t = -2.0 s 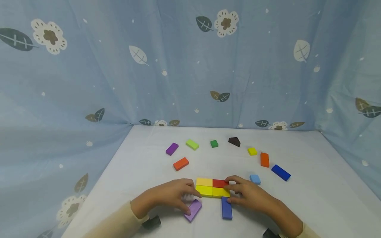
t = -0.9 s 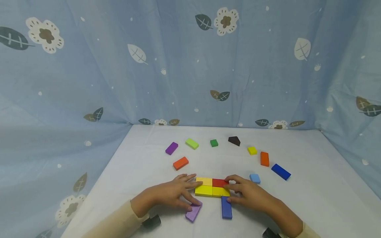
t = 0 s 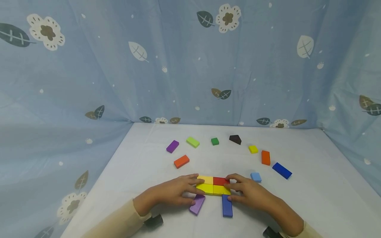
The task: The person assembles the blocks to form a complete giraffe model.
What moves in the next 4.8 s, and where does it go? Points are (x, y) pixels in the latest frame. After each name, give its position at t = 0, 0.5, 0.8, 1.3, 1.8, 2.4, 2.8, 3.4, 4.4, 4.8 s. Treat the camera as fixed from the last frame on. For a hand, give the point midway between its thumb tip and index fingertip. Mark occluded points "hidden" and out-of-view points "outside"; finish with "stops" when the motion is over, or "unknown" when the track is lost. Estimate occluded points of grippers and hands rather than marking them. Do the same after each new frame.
left hand: (199, 202) (198, 203) (199, 204) (200, 203) (201, 199) (199, 194) (199, 193) (201, 186) (201, 186) (202, 191)

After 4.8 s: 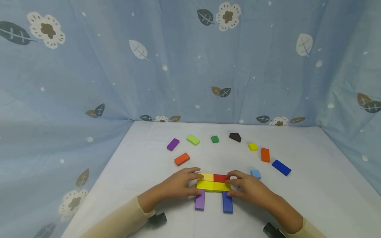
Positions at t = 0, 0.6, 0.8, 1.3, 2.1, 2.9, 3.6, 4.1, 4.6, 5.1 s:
light blue square block: (255, 174) (255, 174) (255, 174) (255, 174) (255, 174) (255, 174) (254, 177) (253, 185) (249, 198) (246, 208)
right hand: (225, 193) (224, 195) (223, 195) (223, 194) (224, 193) (257, 176) (256, 184) (255, 192) (250, 202) (247, 213)

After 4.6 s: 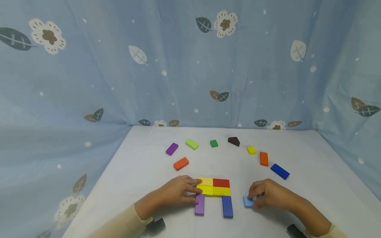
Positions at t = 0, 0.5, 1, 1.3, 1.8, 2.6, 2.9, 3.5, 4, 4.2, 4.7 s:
light blue square block: (249, 202) (246, 212) (243, 219) (240, 222) (237, 225) (230, 224) stops
right hand: (250, 206) (247, 217) (244, 223) (241, 227) (237, 232) (230, 231) (229, 231) (229, 231) (228, 229) (228, 225) (228, 200)

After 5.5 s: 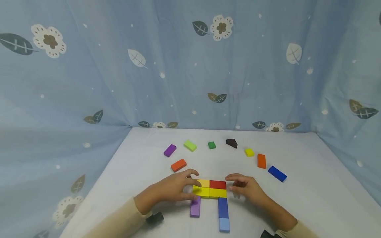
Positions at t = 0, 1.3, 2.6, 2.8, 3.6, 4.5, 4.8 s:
green square block: (212, 145) (212, 144) (202, 160) (200, 163) (195, 176) (197, 199) (198, 211)
left hand: (198, 195) (213, 146) (202, 163) (200, 166) (196, 179) (198, 205) (199, 217)
right hand: (225, 187) (221, 197) stops

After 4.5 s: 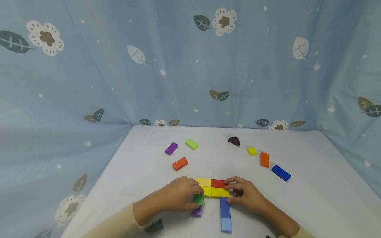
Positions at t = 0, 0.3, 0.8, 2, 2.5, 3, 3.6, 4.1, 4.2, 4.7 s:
green square block: (199, 199) (199, 211) (199, 221) (198, 226) (197, 225) (197, 224) stops
left hand: (200, 205) (200, 217) (201, 226) (198, 234) (199, 231) (200, 230) (198, 194) (196, 190) stops

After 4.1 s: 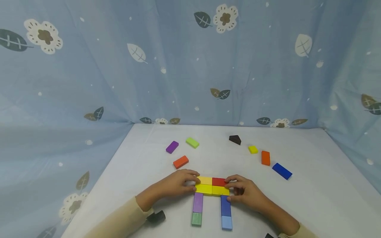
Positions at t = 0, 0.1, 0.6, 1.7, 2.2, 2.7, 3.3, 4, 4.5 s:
orange rectangular block: (266, 158) (266, 158) (266, 158) (266, 158) (265, 158) (259, 169) (243, 180) (235, 185) (234, 186)
right hand: (224, 195) (224, 195) (224, 195) (261, 161) (266, 162) (259, 173) (241, 185) (233, 190) (231, 191)

